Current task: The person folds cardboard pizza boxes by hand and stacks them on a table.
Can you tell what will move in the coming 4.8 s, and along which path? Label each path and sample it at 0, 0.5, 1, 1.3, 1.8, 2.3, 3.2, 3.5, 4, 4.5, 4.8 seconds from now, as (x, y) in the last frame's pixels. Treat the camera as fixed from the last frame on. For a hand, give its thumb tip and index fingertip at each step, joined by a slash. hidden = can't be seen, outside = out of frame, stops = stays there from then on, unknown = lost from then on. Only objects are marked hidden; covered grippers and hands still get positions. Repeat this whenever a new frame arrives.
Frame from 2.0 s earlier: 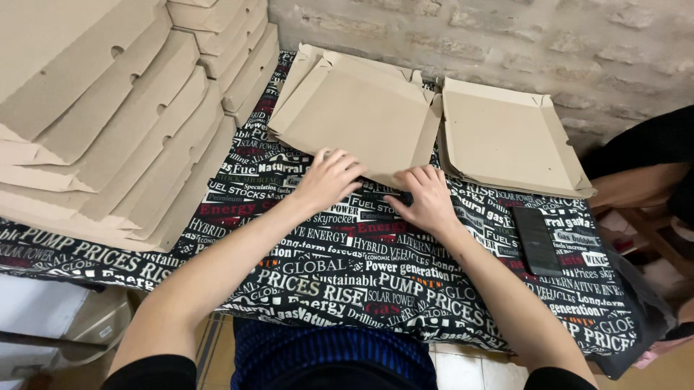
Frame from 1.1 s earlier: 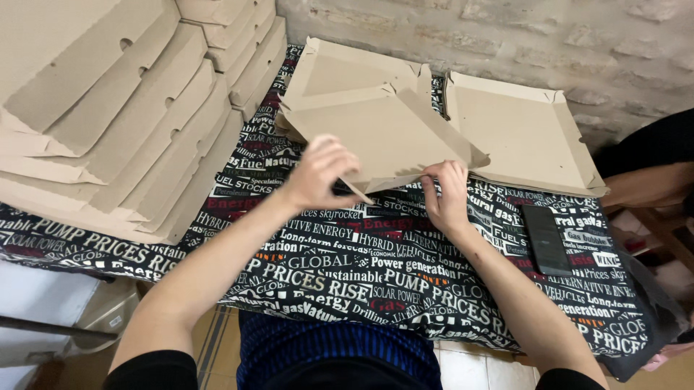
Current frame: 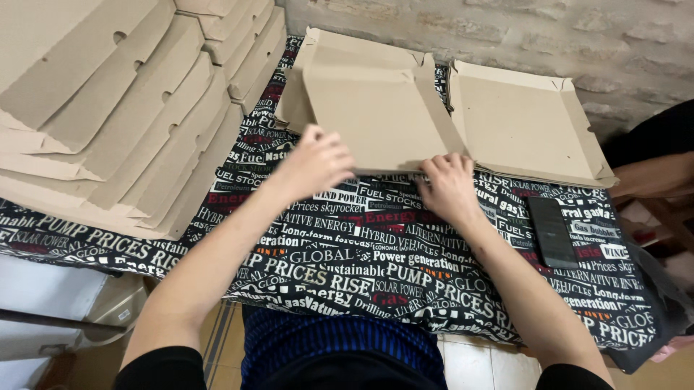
brown cardboard pizza box base: (377, 121) (373, 122) (388, 129) (392, 131) (393, 131) (395, 129) (380, 114) (366, 119) (361, 125) (407, 139) (407, 139)
left hand: (356, 172)/(352, 167) (351, 163)/(353, 166) (353, 200)/(355, 162) (375, 190)/(367, 189) (376, 202)/(367, 186) (377, 197)/(363, 194) (337, 158)/(335, 142) (342, 170)/(354, 157) (344, 171)/(347, 176) (379, 191)/(373, 188) (374, 191)/(364, 192)
right hand: (419, 181)/(423, 171) (397, 204)/(403, 183) (410, 179)/(410, 178) (408, 180)/(410, 180) (402, 184)/(404, 186) (402, 183)/(404, 186) (439, 178)/(441, 176) (407, 190)/(406, 185) (425, 169)/(420, 170) (419, 183)/(412, 181) (414, 184)/(411, 188)

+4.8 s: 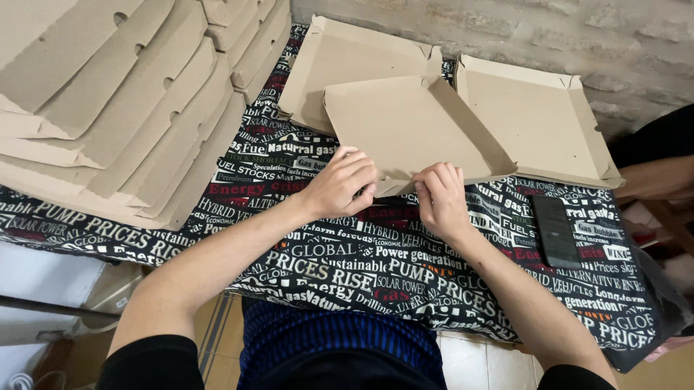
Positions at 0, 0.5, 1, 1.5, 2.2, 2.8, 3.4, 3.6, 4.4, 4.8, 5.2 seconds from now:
brown cardboard pizza box base: (414, 134) (412, 133) (394, 116) (388, 126) (388, 128) (339, 130) (354, 128) (351, 127) (317, 122) stops
brown cardboard pizza box lid: (534, 120) (534, 120) (534, 120) (534, 120) (534, 120) (534, 120) (535, 122) (533, 121) (404, 122) (397, 121) (404, 124)
left hand: (379, 187)/(369, 187) (386, 207)/(382, 187) (322, 146)/(332, 137) (335, 164)/(346, 167) (381, 207)/(371, 193) (372, 234)/(384, 204) (359, 201)/(369, 189) (343, 189)/(354, 187) (395, 201)/(394, 180) (383, 193)/(377, 185) (386, 196)/(385, 186)
right hand: (419, 181)/(416, 184) (396, 196)/(396, 199) (424, 192)/(427, 186) (410, 188)/(409, 185) (399, 194)/(398, 193) (472, 164)/(479, 141) (488, 168)/(487, 161) (489, 172)/(485, 161) (416, 186)/(410, 179) (412, 186)/(410, 172) (404, 195)/(406, 174)

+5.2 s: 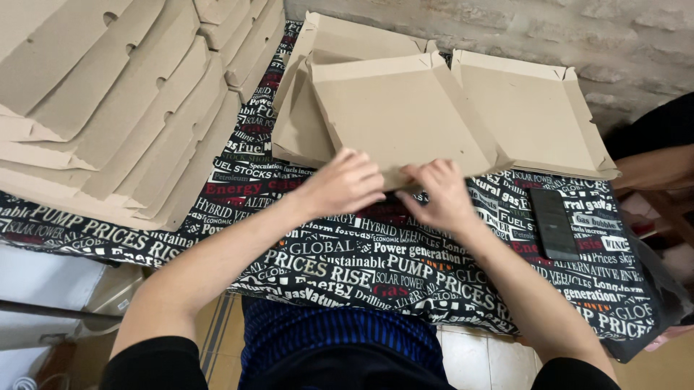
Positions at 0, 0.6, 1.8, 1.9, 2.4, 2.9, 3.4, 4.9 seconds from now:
brown cardboard pizza box lid: (399, 119) (388, 104) (402, 122) (405, 122) (401, 118) (399, 120) (398, 119) (403, 124)
left hand: (384, 192)/(383, 183) (318, 130)/(318, 112) (379, 190)/(369, 186) (380, 192)/(375, 180) (380, 189)/(374, 179) (362, 166)/(378, 167) (330, 133)/(330, 124) (393, 180)/(403, 177)
right hand: (402, 191)/(404, 170) (439, 172)/(441, 175) (418, 178)/(421, 182) (413, 182)/(417, 185) (406, 190)/(412, 180) (410, 185)/(413, 184) (439, 178)/(434, 173) (407, 191)/(407, 190)

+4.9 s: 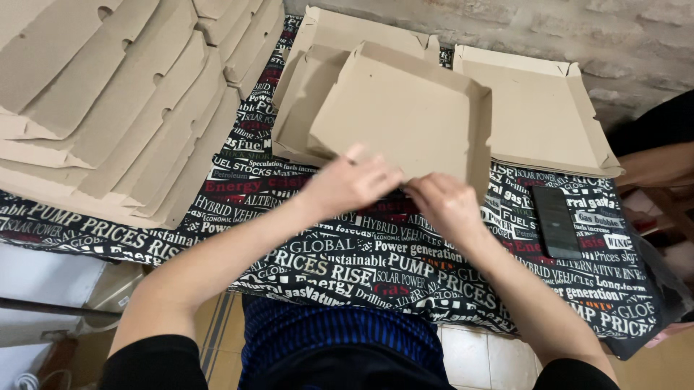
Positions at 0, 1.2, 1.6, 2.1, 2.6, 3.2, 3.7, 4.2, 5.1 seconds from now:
brown cardboard pizza box lid: (406, 121) (406, 121) (406, 121) (406, 123) (471, 57) (377, 74) (366, 96) (359, 95) (375, 76)
left hand: (394, 178)/(405, 175) (379, 186)/(381, 173) (382, 190)/(376, 185) (395, 199)/(377, 190) (324, 110)/(271, 41) (305, 64)/(293, 33) (303, 92)/(300, 64) (293, 77)/(292, 61) (296, 39)/(295, 48)
right hand: (409, 188)/(409, 187) (419, 182)/(422, 182) (414, 184)/(417, 185) (407, 191)/(413, 188) (509, 132)/(549, 133) (452, 89)/(464, 78) (432, 113)/(442, 101) (428, 114)/(435, 95) (466, 76)/(443, 81)

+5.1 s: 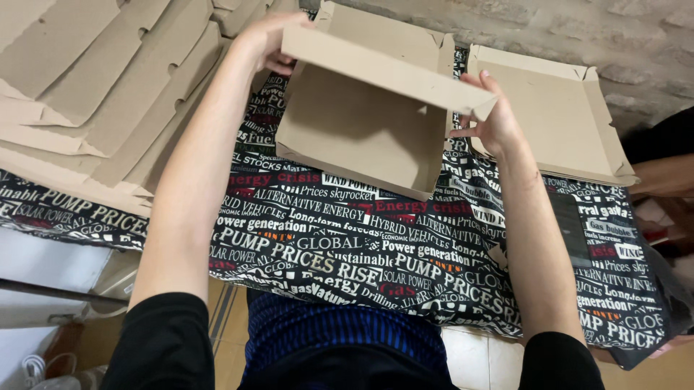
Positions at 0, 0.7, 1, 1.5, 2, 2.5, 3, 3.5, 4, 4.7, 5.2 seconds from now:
brown cardboard pizza box base: (363, 130) (363, 130) (359, 144) (369, 149) (359, 152) (358, 155) (357, 150) (354, 153) (361, 141) hidden outside
brown cardboard pizza box lid: (388, 69) (363, 126) (361, 129) (365, 136) (367, 139) (366, 142) (359, 141) (360, 143) (367, 131) (355, 36) outside
left hand: (311, 29)/(309, 39) (292, 92)/(288, 86) (285, 125)/(281, 100) (284, 142)/(283, 120) (291, 188)/(279, 127) (297, 199)/(292, 140) (276, 203)/(279, 135) (292, 198)/(284, 149) (289, 140)/(290, 107) (330, 126)/(330, 128) outside
right hand: (482, 73)/(457, 77) (433, 156)/(442, 125) (429, 188)/(446, 141) (433, 220)/(456, 160) (437, 216)/(449, 168) (437, 216)/(448, 170) (424, 220)/(442, 171) (417, 225)/(440, 179) (441, 194)/(443, 175) (422, 118)/(417, 98) (376, 174)/(369, 143)

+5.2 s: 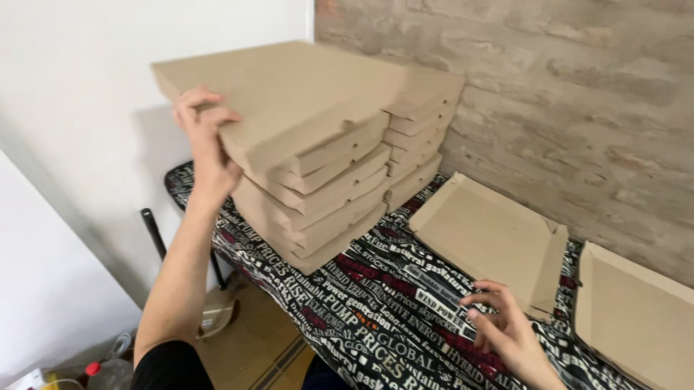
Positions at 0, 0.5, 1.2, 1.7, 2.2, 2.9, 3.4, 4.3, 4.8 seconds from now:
brown cardboard pizza box lid: (284, 95) (289, 104) (313, 144) stops
flat cardboard pizza box blank: (490, 241) (490, 241) (490, 241) (493, 235) (493, 235) (513, 255) (507, 255) (503, 247) (515, 272)
left hand: (250, 139)/(236, 118) (295, 171)/(274, 118) (425, 291)/(439, 275) (462, 280)/(465, 269) (463, 276)/(466, 268) (459, 255)/(461, 260) (476, 285)/(463, 280) (466, 274)/(467, 257) (476, 287)/(468, 284)
right hand: (471, 313)/(472, 286) (470, 318)/(469, 295) (516, 315)/(514, 307) (519, 313)/(519, 305) (534, 313)/(528, 309) (530, 294)/(530, 291) (512, 295)/(511, 298) (543, 321)/(546, 314) (531, 362)/(526, 330)

